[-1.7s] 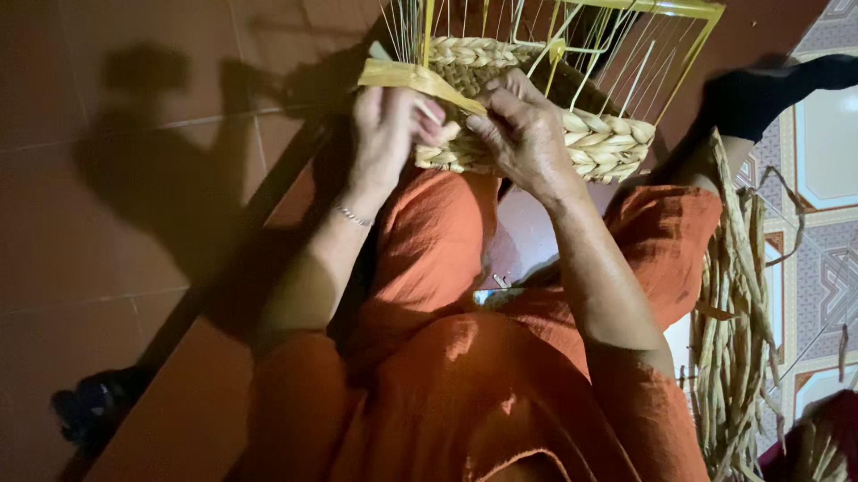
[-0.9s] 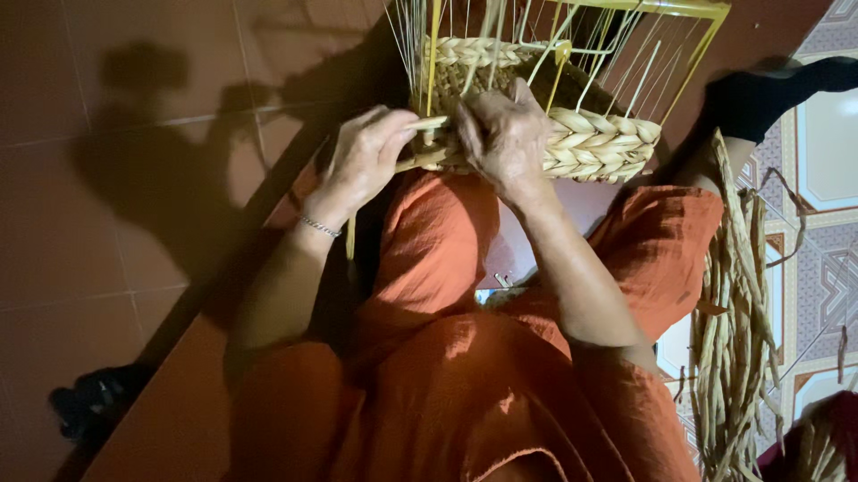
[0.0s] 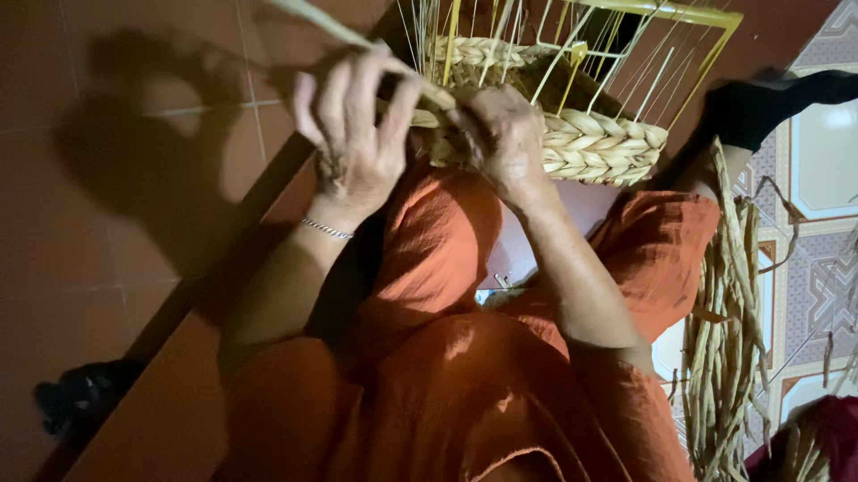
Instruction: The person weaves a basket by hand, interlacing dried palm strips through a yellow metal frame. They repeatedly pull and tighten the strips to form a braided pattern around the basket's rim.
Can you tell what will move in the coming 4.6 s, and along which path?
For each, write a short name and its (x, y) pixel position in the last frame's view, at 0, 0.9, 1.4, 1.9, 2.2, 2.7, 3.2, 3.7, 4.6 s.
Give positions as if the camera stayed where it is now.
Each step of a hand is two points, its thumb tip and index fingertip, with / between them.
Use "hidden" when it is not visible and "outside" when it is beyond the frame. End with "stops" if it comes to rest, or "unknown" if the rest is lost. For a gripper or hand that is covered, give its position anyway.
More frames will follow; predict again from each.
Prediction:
woven basket on yellow metal frame: (550, 96) (553, 89) (597, 99) (614, 132) (630, 151) (620, 162) (605, 152) (615, 151) (596, 144)
long thin dried palm strip: (409, 162) (409, 162) (440, 158) (580, 252) (583, 270) (582, 306) (586, 298) (627, 373) (614, 232)
short dried palm strip: (369, 48) (337, 99) (400, 95) (767, 288) (809, 324) (761, 302) (696, 263) (642, 234) hidden
left hand: (405, 102)/(410, 92) (343, 72)/(368, 98) (369, 126)/(374, 103) (456, 114)/(414, 57) (488, 146)/(452, 73) (475, 154)/(437, 92) (553, 224)/(566, 206) (688, 330)/(707, 321) (668, 211)/(668, 201)
right hand: (454, 108)/(461, 101) (444, 89)/(453, 83) (527, 72)/(528, 82) (810, 186)/(790, 193) (799, 209)/(779, 212) (783, 209)/(771, 216) (771, 221)/(776, 207) (728, 224)/(749, 219) (745, 248)/(737, 237)

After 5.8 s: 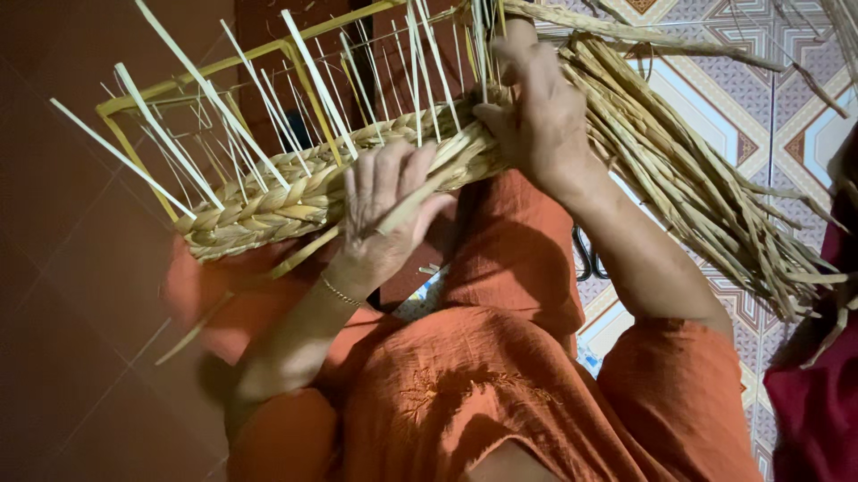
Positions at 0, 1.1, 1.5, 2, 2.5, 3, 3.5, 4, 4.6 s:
woven basket on yellow metal frame: (328, 141) (329, 148) (334, 144) (334, 137) (337, 135) (342, 120) (361, 123) (348, 122) (361, 125)
long thin dried palm strip: (302, 254) (247, 300) (248, 302) (266, 289) (261, 286) hidden hidden hidden hidden
thick dried palm strip: (643, 36) (643, 36) (643, 36) (643, 36) outside hidden (240, 160) (264, 184) (280, 165)
left hand: (447, 187)/(426, 163) (429, 162)/(416, 146) (404, 153)/(397, 156) (399, 164)/(395, 160) (397, 166)/(393, 161) (404, 134)/(400, 127) (312, 170)/(321, 159) (415, 141)/(406, 128) (479, 128)/(477, 134)
right hand: (479, 104)/(492, 69) (472, 149)/(478, 138) (527, 106)/(526, 102) (658, 118)/(666, 116) (593, 61)/(584, 49) (632, 53)/(628, 46) (518, 136)/(517, 123) (509, 118)/(510, 114) (505, 116)/(509, 114)

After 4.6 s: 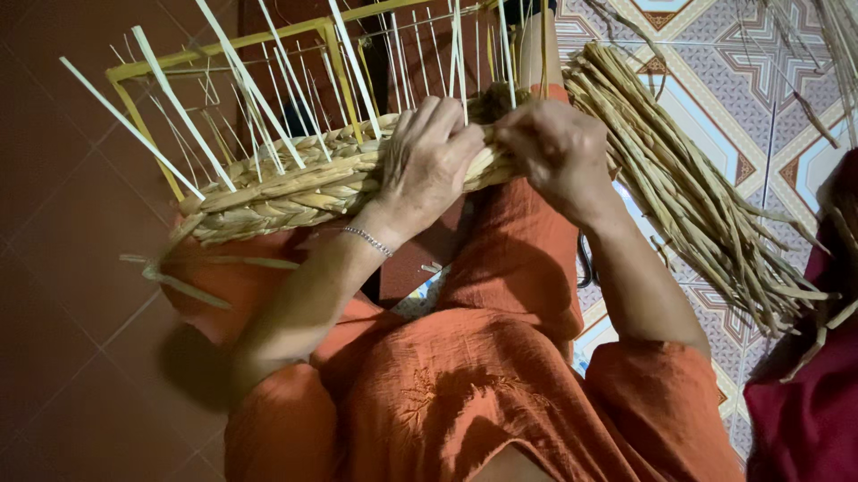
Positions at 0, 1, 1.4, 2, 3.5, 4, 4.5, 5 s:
thick dried palm strip: (295, 183) (253, 230) (271, 211) hidden (123, 277) (135, 172) (149, 185) (198, 254)
left hand: (474, 136)/(472, 142) (444, 131)/(441, 125) (427, 111)/(445, 63) (438, 110)/(445, 112) (386, 186)/(379, 170) (455, 126)/(439, 122) (416, 180)/(410, 170) (371, 184)/(355, 186)
right hand: (502, 126)/(505, 125) (486, 133)/(488, 129) (486, 128)/(484, 117) (485, 125)/(482, 120) (454, 152)/(444, 129) (473, 141)/(465, 137) (436, 136)/(429, 134) (445, 109)/(451, 122)

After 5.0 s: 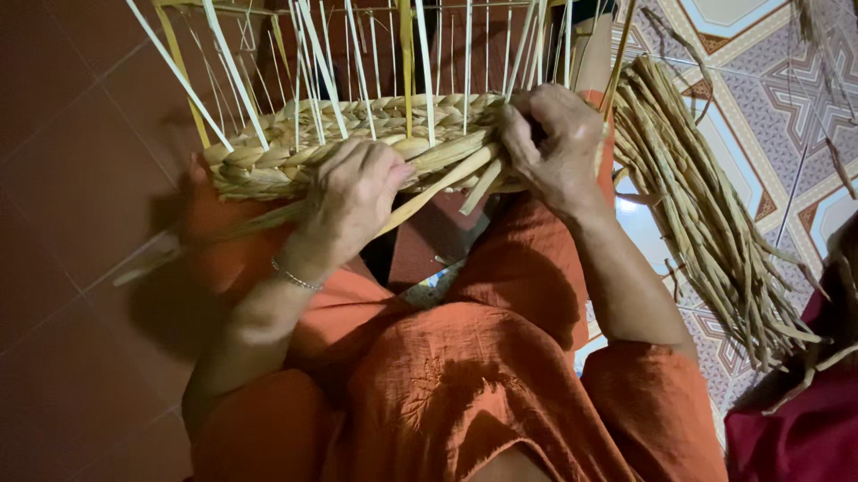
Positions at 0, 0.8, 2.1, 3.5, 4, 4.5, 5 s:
woven basket on yellow metal frame: (402, 100) (401, 106) (414, 95) (431, 101) (443, 96) (431, 102) (434, 99)
thick dried palm strip: (302, 208) (312, 168) (390, 267) (426, 249) (354, 173) (296, 52) (284, 153)
left hand: (414, 164)/(398, 163) (441, 183)/(442, 175) (351, 145)/(318, 106) (419, 182)/(422, 166) (421, 145)/(423, 118) (457, 121)/(463, 112) (422, 139)/(411, 117)
right hand: (509, 101)/(512, 115) (480, 158)/(492, 140) (472, 132)/(500, 145) (501, 96)/(520, 76) (498, 146)/(496, 124) (497, 122)/(500, 115) (482, 135)/(487, 142)

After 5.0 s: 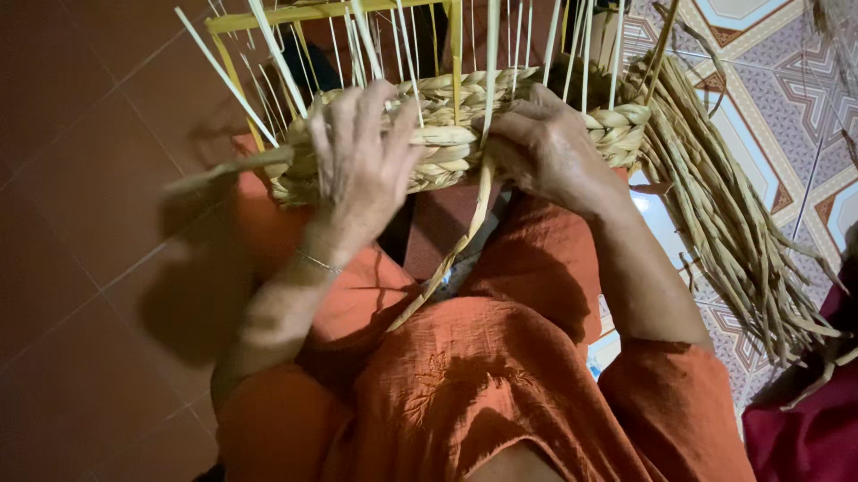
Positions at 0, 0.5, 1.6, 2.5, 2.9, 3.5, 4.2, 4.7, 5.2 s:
woven basket on yellow metal frame: (442, 100) (450, 97) (456, 110) (457, 104) (463, 101) (456, 105) (452, 110) (458, 104) (458, 104)
thick dried palm strip: (295, 155) (312, 190) (422, 171) (416, 175) (392, 200) stops
left hand: (431, 141)/(420, 119) (431, 197)/(418, 139) (450, 89)/(448, 51) (437, 112)/(437, 121) (399, 147)/(402, 163) (361, 134)/(370, 155) (226, 152)/(230, 143) (200, 187)/(201, 184) (402, 228)/(384, 196)
right hand: (490, 137)/(496, 144) (485, 94)/(504, 74) (476, 110)/(471, 113) (459, 93)/(471, 94) (464, 86)/(473, 101) (644, 123)/(655, 108) (668, 134)/(662, 127) (661, 178)/(676, 178) (550, 216)/(550, 212)

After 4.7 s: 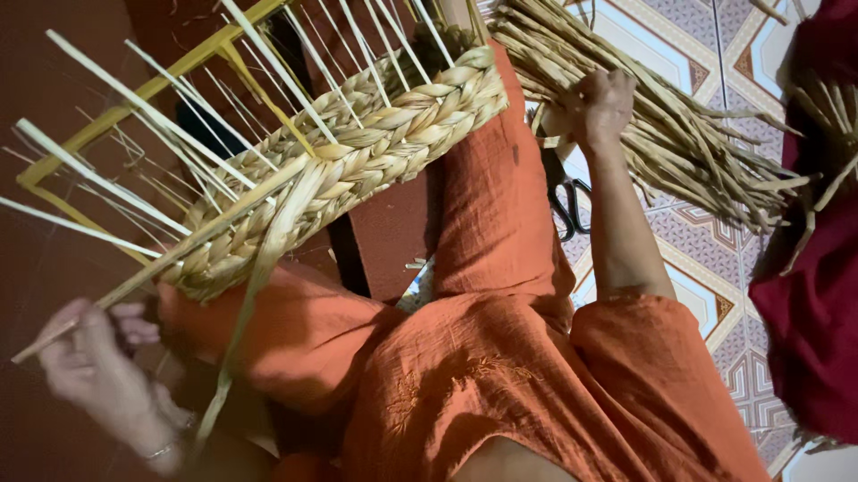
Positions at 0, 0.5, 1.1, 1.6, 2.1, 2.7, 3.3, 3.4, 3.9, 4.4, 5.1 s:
woven basket on yellow metal frame: (302, 134) (302, 134) (291, 95) (271, 103) (288, 98) (279, 100) (292, 94) (286, 96) (292, 97) (295, 95) (282, 96)
thick dried palm strip: (268, 254) (260, 256) (216, 262) (305, 316) (167, 105) (107, 184) (227, 210) (217, 211) (207, 195) (197, 197) (294, 271)
dried palm strip: hidden (402, 175) (53, 392) (179, 263) (183, 275) (316, 294) (316, 281) (310, 280) (316, 281) (312, 285) (296, 312)
left hand: (96, 307)/(98, 303) (299, 271)/(269, 246) (180, 202)/(192, 188) (298, 154)/(294, 156) (276, 137)/(284, 144) (308, 179)/(298, 173) (253, 211)/(235, 200) (243, 214)/(217, 199) (214, 205)/(204, 190) (228, 181)/(199, 167) (285, 196)/(266, 158)
right hand: (569, 94)/(582, 89) (445, 194)/(445, 189) (317, 147)/(288, 140) (319, 173)/(306, 171) (301, 122)/(301, 115) (288, 137)/(276, 130) (281, 106)/(288, 95) (274, 112)/(276, 82) (292, 135)/(284, 128) (294, 156)/(286, 140) (272, 145)/(260, 142)

